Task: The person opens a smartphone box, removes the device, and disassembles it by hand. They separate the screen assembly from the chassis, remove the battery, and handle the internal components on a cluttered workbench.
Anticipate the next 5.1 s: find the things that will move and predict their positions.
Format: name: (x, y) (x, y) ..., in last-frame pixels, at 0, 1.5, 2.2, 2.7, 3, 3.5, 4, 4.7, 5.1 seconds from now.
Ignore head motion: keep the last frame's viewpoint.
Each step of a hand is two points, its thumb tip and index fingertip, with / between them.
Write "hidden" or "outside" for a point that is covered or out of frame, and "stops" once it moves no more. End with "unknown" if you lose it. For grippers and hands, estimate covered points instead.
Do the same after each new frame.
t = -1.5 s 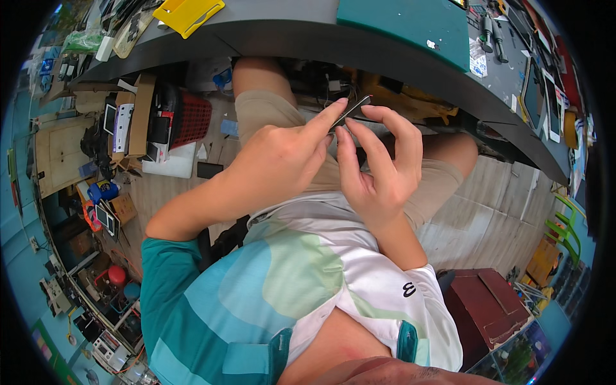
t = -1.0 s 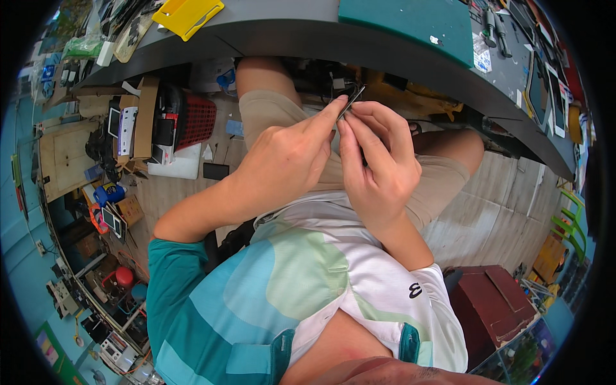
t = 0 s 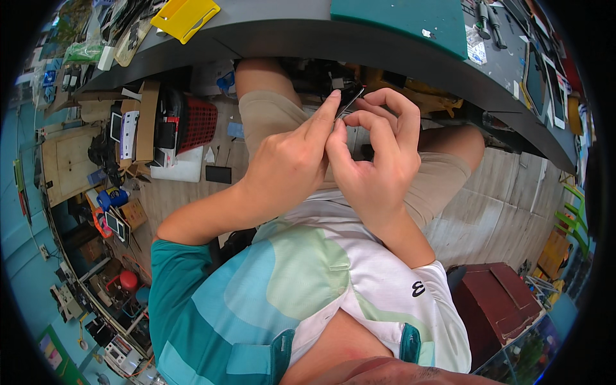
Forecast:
left hand: (327, 141)/(342, 93) (330, 142)/(338, 104) stops

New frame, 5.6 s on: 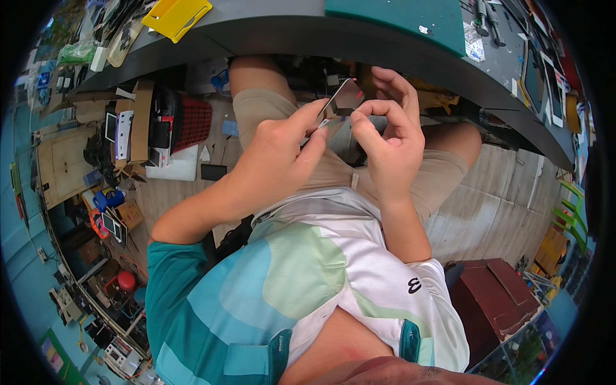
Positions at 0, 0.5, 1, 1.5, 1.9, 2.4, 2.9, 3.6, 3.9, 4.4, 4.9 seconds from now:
phone screen panel with silver back: (340, 102) (327, 142) (360, 46) outside outside (399, 4) stops
phone chassis with circuit board and orange flex cable: hidden hidden (514, 9) (514, 9) (514, 9) (514, 9) (498, 3) hidden hidden hidden hidden
green tape strip with blue tab: hidden (337, 138) (376, 35) outside outside outside stops
left hand: (324, 135)/(331, 103) (321, 144)/(336, 119) (363, 33)/(370, 16) outside outside outside outside outside outside outside unknown
right hand: (357, 119)/(362, 115) (497, 115)/(506, 115) (511, 88)/(515, 83) (504, 73)/(516, 56) (440, 17)/(430, 7) (462, 10)/(472, 3) (507, 23)/outside unknown

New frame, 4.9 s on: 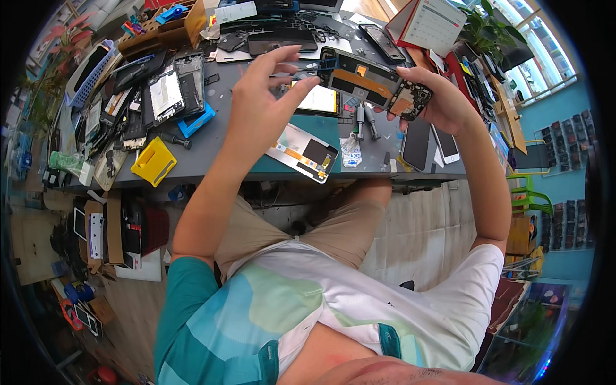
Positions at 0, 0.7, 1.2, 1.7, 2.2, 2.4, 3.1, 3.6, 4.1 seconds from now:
phone chassis with circuit board and orange flex cable: (369, 82) (374, 82) (372, 79) (369, 69) (371, 72) (370, 73) (367, 61) (337, 75) (300, 37)
left hand: (308, 81)/(299, 55) (303, 60)/(296, 55) (338, 48)/(339, 44) (339, 30)/(332, 35) (334, 45)/(330, 49) (341, 40)/(343, 47) (314, 20)/(313, 30) (327, 54)/(332, 66) (283, 3)/(325, 24)
right hand: (399, 68)/(381, 83) (402, 69)/(381, 84) (402, 65)/(375, 80) (392, 53)/(365, 65) (395, 58)/(372, 71) (395, 58)/(369, 71) (398, 61)/(379, 67) (365, 86)/(341, 39) (363, 96)/(370, 62)

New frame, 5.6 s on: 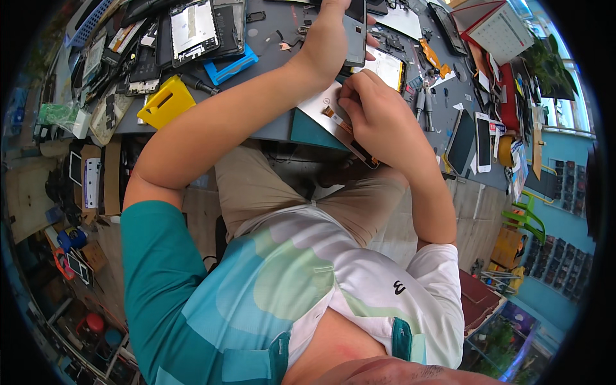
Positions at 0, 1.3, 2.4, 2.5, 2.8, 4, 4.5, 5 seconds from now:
phone screen panel with silver back: (332, 117) (332, 117) (332, 117) (332, 117) (332, 117) (331, 112) (347, 98) (455, 90)
phone chassis with circuit board and orange flex cable: (353, 29) (356, 30) (354, 30) (351, 24) (328, 1) outside outside (360, 4)
left hand: outside/(368, 9) outside/(369, 1) outside/(372, 2) outside/(372, 2) outside outside outside outside
right hand: (348, 103)/(350, 96) (344, 104)/(345, 94) (453, 90)/(454, 83) (462, 101)/(463, 94) (462, 105)/(465, 98) (345, 135)/(364, 100) (366, 127)/(369, 108) (469, 110)/(456, 81)

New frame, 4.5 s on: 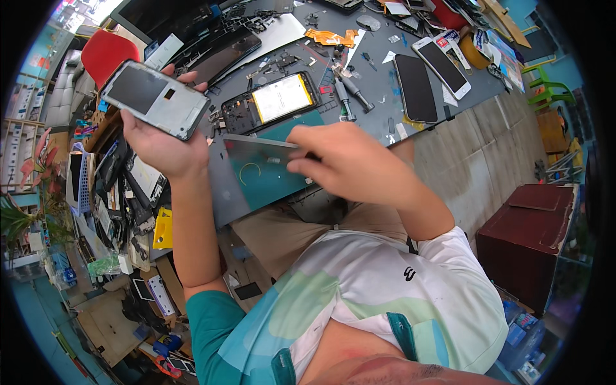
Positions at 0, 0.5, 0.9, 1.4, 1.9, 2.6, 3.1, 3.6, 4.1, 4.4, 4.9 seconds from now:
phone screen panel with silver back: (274, 151) (350, 64) (310, 56) (287, 76) (287, 78) (271, 77) (264, 80) (265, 85) (273, 95) (270, 102) (264, 104)
phone chassis with circuit board and orange flex cable: (155, 99) (213, 83) (248, 90) (248, 88) (246, 87) (252, 81) (252, 87) (255, 92) (266, 100) (262, 108) (257, 110)
left hand: (126, 110)/(148, 66) (181, 83)/(219, 53) (246, 96)/(241, 47) (244, 96)/(237, 50) (242, 93)/(235, 49) (275, 109)/(261, 57) (275, 115)/(263, 57) unknown
right hand: (302, 165)/(293, 147) (370, 73)/(347, 52) (332, 96)/(330, 38) (309, 118)/(311, 55) (309, 118)/(314, 57) (285, 120)/(285, 59) (282, 132)/(270, 78) (282, 138)/(271, 83) (284, 133)/(270, 88) (273, 142)/(261, 96) (277, 141)/(271, 86)

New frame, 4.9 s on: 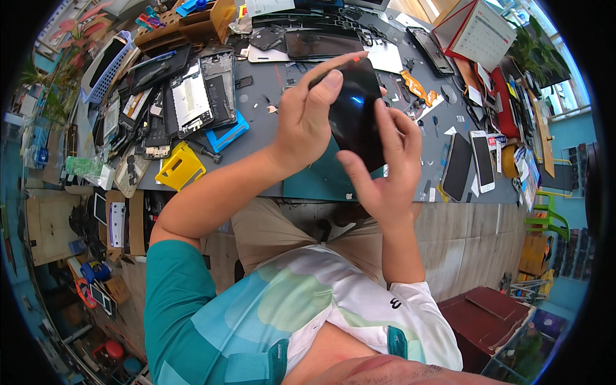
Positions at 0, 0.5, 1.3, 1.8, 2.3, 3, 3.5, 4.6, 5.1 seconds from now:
phone screen panel with silver back: (355, 112) (354, 121) (347, 115) (339, 108) (372, 99) (349, 128) (350, 138) (356, 127) (355, 128)
phone chassis with circuit board and orange flex cable: (354, 114) (353, 122) (346, 116) (337, 110) (372, 94) (350, 117) (356, 116) stops
left hand: (332, 72)/(360, 58) (345, 64)/(364, 46) (345, 75)/(342, 46) (340, 86)/(317, 40) (298, 37)/(341, 44) (315, 61)/(377, 93) (346, 83)/(378, 73) (338, 78)/(369, 63) (340, 80)/(374, 68)
right hand: (348, 148)/(380, 104) (386, 134)/(374, 137) (384, 142)/(368, 135) (351, 157)/(381, 119) (400, 138)/(394, 119) (371, 142)/(387, 113) (354, 119)/(368, 111) (353, 129)/(382, 124) (357, 130)/(372, 110)

